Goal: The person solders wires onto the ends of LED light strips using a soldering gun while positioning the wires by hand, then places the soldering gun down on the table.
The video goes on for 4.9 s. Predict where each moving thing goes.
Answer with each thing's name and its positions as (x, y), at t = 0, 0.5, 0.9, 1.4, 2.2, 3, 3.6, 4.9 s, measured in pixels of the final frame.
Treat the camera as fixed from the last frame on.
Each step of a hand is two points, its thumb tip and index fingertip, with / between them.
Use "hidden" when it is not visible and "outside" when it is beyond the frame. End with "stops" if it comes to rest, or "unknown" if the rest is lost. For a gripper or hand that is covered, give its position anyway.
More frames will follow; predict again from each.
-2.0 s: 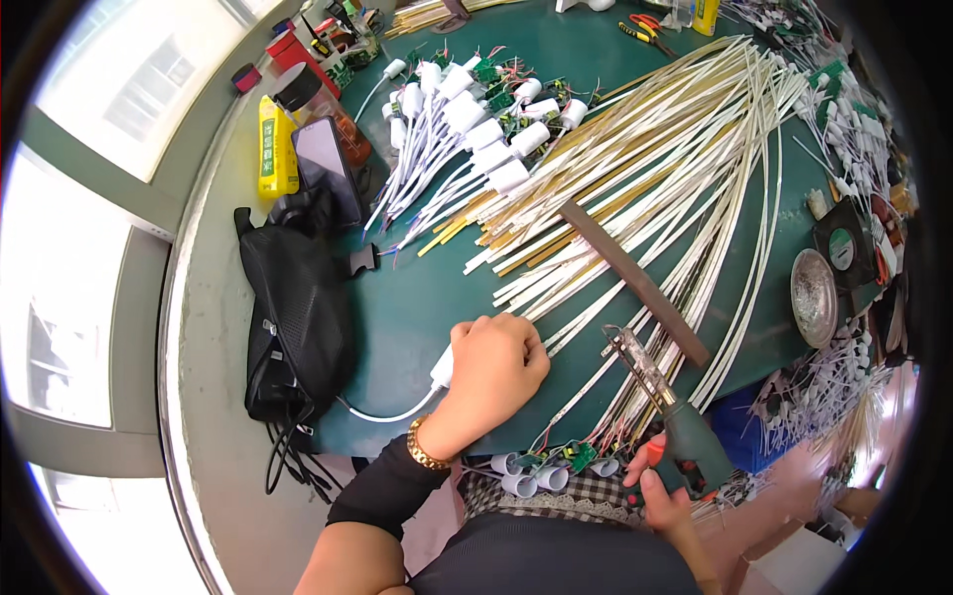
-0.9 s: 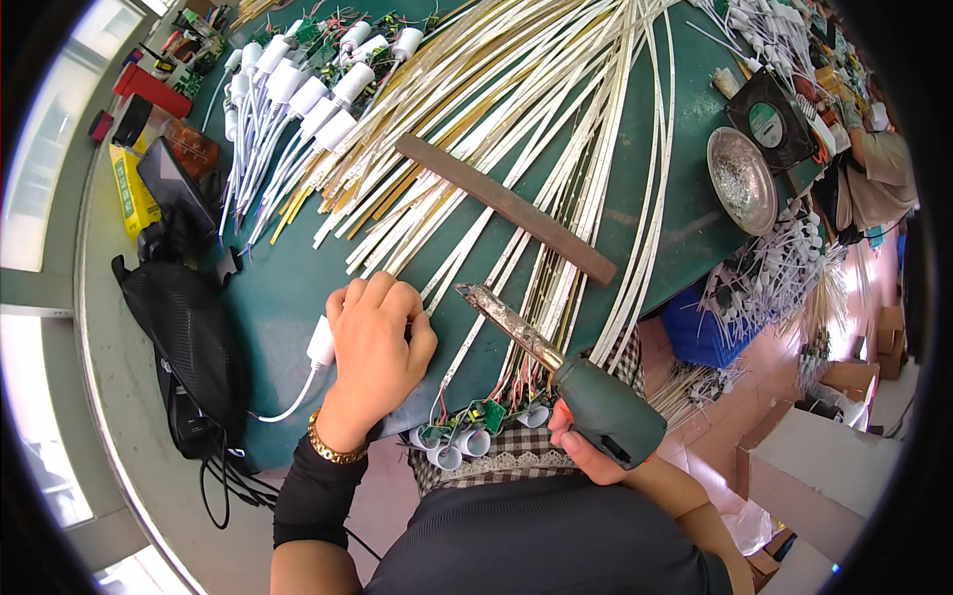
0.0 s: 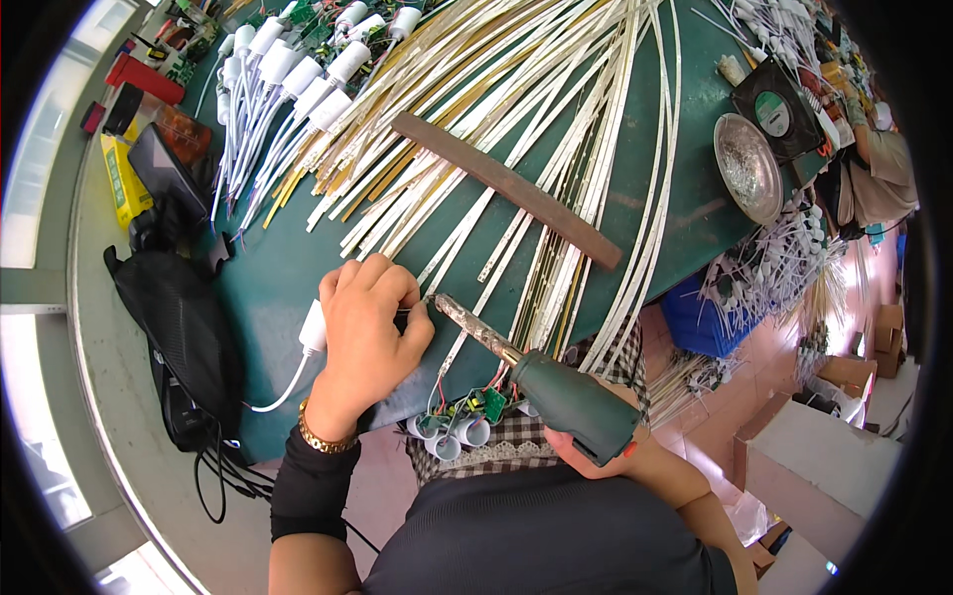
green soldering gun: (563, 394) (564, 395) (588, 394) (604, 387) (614, 390) (667, 377) (681, 304) (678, 312)
white cap with circuit board and cable: hidden hidden hidden hidden hidden (318, 31) (541, 400) (558, 386)
left hand: (412, 310)/(409, 307) (414, 308)/(412, 304) (412, 308)/(411, 304) (414, 307)/(413, 304) (413, 305)/(413, 301) (337, 33)/(314, 24) (538, 417)/(539, 410) (574, 374)/(570, 364)
right hand: (540, 433)/(539, 407) (537, 434)/(539, 413) (549, 437)/(548, 415) (561, 431)/(558, 394) (567, 432)/(565, 395) (621, 419)/(626, 377) (598, 379)/(625, 310) (606, 380)/(627, 314)

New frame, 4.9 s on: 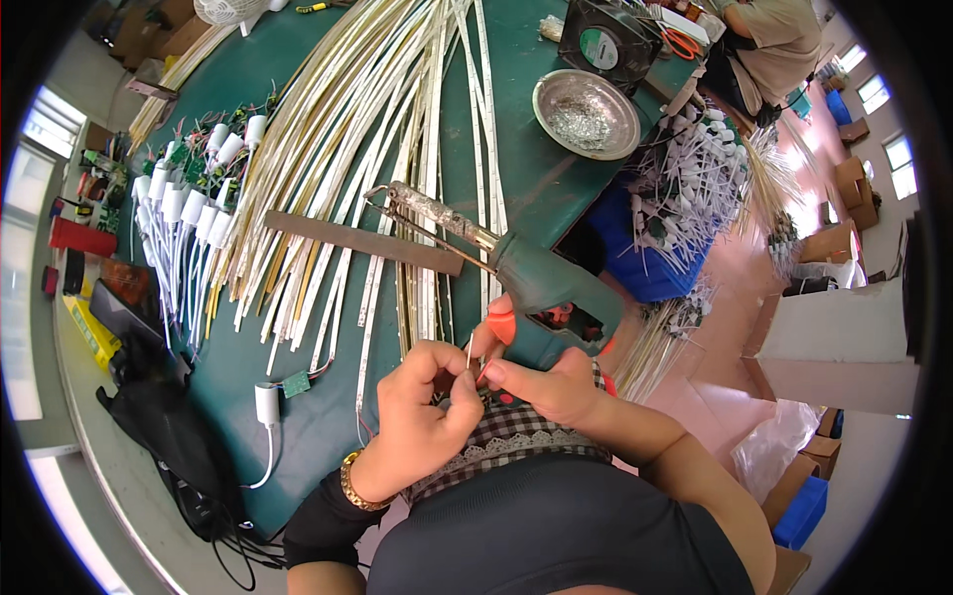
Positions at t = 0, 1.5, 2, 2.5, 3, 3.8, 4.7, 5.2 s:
green soldering gun: (539, 283) (536, 306) (535, 310) (569, 305) (556, 332) (553, 337) (557, 381) (562, 383)
white cap with circuit board and cable: (451, 390) (438, 386) hidden hidden hidden hidden (356, 441) (358, 440)
left hand: (469, 375)/(459, 367) (460, 357)/(453, 362) (334, 379)/(336, 388) (401, 352)/(393, 357) (360, 334)/(354, 338) (358, 347)/(357, 354) (364, 338)/(359, 342) (364, 341)/(358, 340)
right hand: (489, 370)/(489, 306) (475, 351)/(476, 345) (489, 374)/(477, 344) (524, 368)/(522, 322) (513, 388)/(505, 347) (505, 388)/(503, 367) (522, 408)/(520, 403) (540, 423)/(526, 392)

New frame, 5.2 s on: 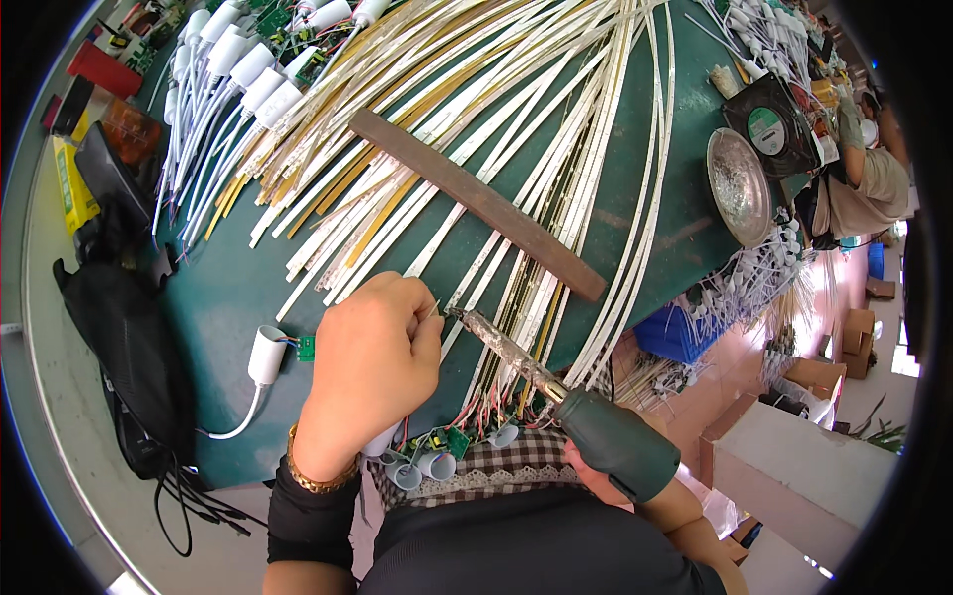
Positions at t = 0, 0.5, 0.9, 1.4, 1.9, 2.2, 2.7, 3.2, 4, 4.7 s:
green soldering gun: (603, 431) (608, 425) (603, 433) (634, 422) (646, 406) (647, 403) (630, 420) (616, 421) (602, 423) (622, 412)
right hand: (563, 460)/(567, 429) (566, 461)/(580, 424) (574, 454)/(580, 424) (580, 440)/(584, 431) (586, 431)/(592, 389) (589, 431)/(592, 389) (581, 446)/(578, 406) (567, 456)/(569, 431) (567, 454)/(570, 434) (577, 431)/(581, 420)

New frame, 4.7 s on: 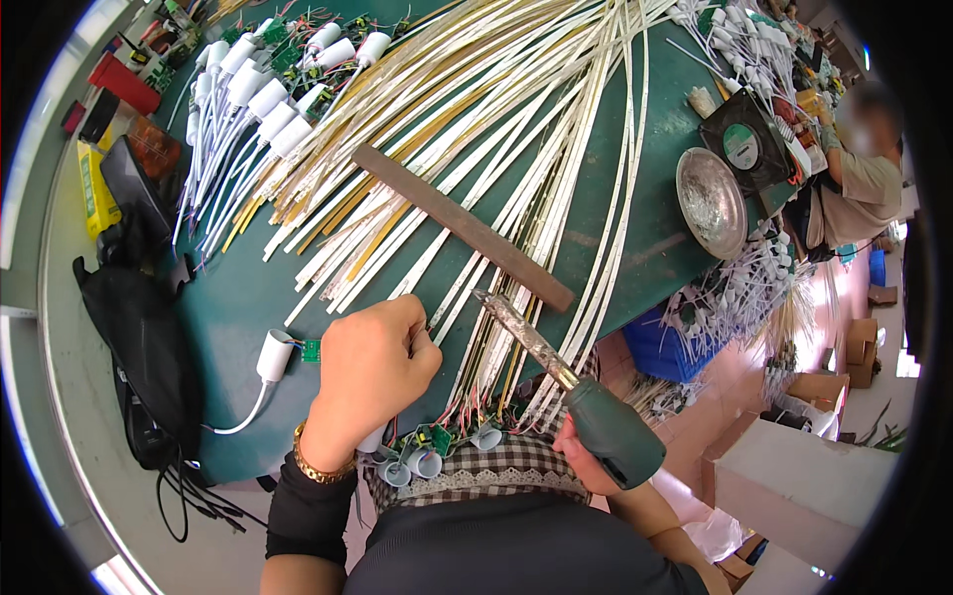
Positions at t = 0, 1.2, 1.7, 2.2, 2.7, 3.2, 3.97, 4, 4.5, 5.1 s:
green soldering gun: (603, 421) (615, 424) (578, 422) (562, 422) (592, 421) (558, 428) (532, 420) (530, 420) (540, 432) (569, 432)
white cap with circuit board and cable: (372, 439) (373, 445) (376, 443) (376, 442) (376, 442) (374, 433) (356, 427) (356, 429) (369, 431) (366, 433)
right hand: (560, 439)/(564, 429) (572, 438)/(573, 411) (541, 455)/(543, 433) (537, 459)/(536, 433) (549, 443)/(555, 433) (535, 456)/(547, 412) (527, 459)/(555, 398) (527, 459)/(555, 398) (525, 473)/(542, 411) (540, 446)/(539, 422)

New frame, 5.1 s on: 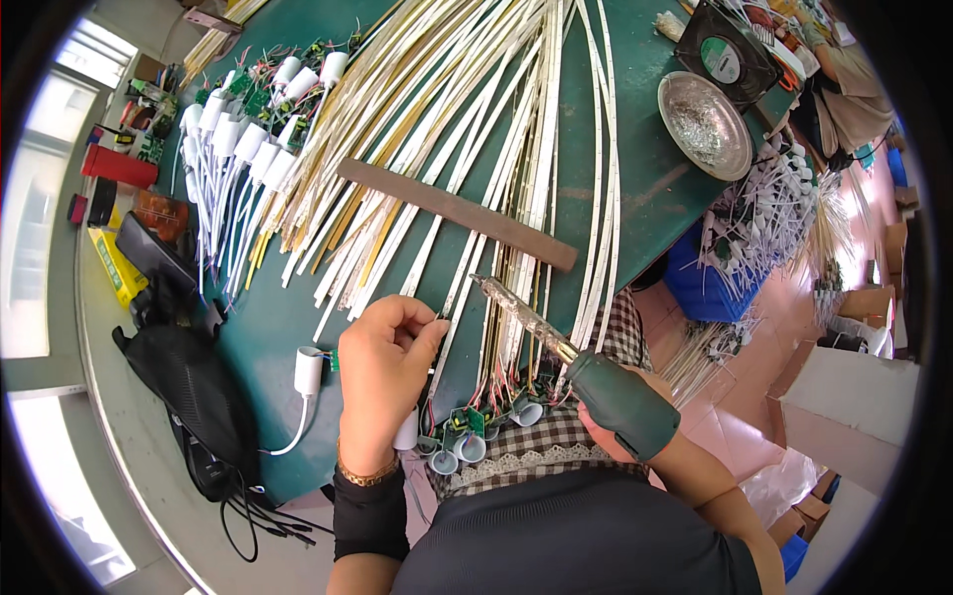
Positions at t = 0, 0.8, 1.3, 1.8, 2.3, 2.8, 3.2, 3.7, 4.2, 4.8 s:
green soldering gun: (610, 394) (631, 387) (631, 389) (637, 392) (593, 408) (598, 409) (648, 386) (645, 390) (635, 386) (634, 378)
white cap with circuit board and cable: (405, 428) (401, 430) (398, 431) (420, 428) (420, 430) (423, 429) (425, 428) (426, 427) (412, 426) (427, 430)
left hand: (435, 325)/(424, 325) (427, 351)/(415, 351) (421, 342)/(414, 342) (425, 339)/(417, 340) (422, 341)/(416, 338) (422, 338)/(415, 336) (426, 337)/(417, 333) (424, 338)/(417, 330) (426, 336)/(420, 330) (433, 351)/(416, 338)
right hand: (584, 414)/(577, 389) (591, 405)/(593, 402) (596, 403)/(593, 396) (598, 409)/(600, 408) (574, 438)/(567, 403) (576, 438)/(574, 406) (601, 412)/(598, 381) (593, 418)/(591, 399) (586, 415)/(581, 389) (586, 411)/(581, 386)

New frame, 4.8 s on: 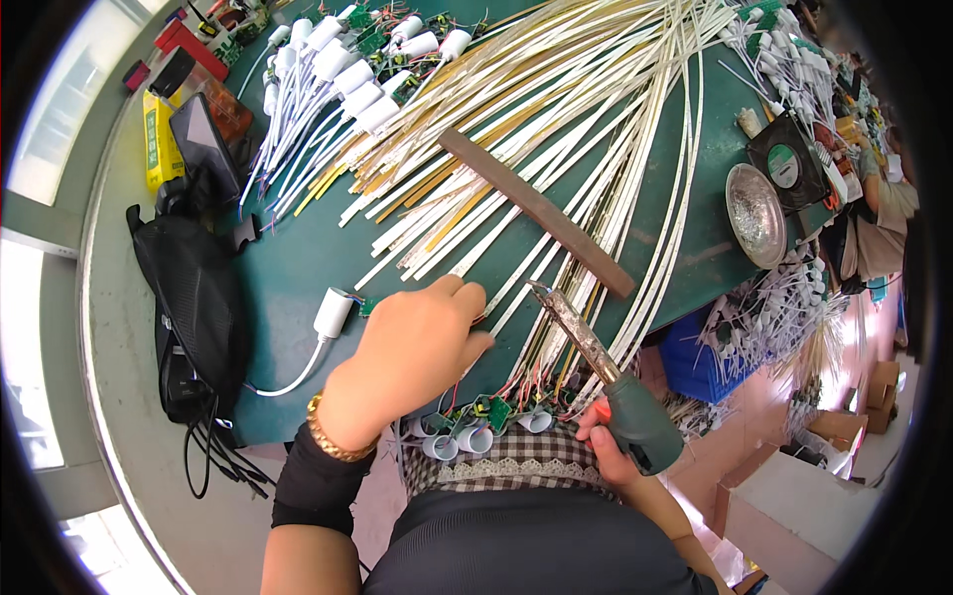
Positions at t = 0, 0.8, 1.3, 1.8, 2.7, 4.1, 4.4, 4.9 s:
green soldering gun: (637, 414) (642, 415) (649, 405) (638, 403) (620, 314) (628, 346) (629, 359) (631, 389)
white cap with circuit board and cable: (423, 412) (440, 427) (458, 435) stops
white cap with circuit board and cable: (377, 115) (377, 115) (377, 115) (362, 100) (446, 393) (414, 372) (398, 341) (360, 334)
white LED strip: (511, 217) (533, 254) (533, 254) (533, 254) hidden hidden hidden hidden
white LED strip: (543, 244) (546, 260) (547, 264) (547, 264) hidden hidden hidden hidden
left hand: (474, 335)/(463, 317) (456, 372)/(440, 368) (353, 121)/(342, 118) (363, 136)/(359, 129) (438, 397)/(475, 375) (452, 361)/(454, 359) (417, 334)/(417, 332) (390, 324)/(387, 324)
right hand: (587, 433)/(586, 410) (595, 430)/(594, 421) (601, 423)/(603, 409) (598, 417)/(600, 409) (548, 386)/(569, 326) (546, 396)/(564, 344) (566, 415)/(576, 367) (569, 432)/(577, 389)

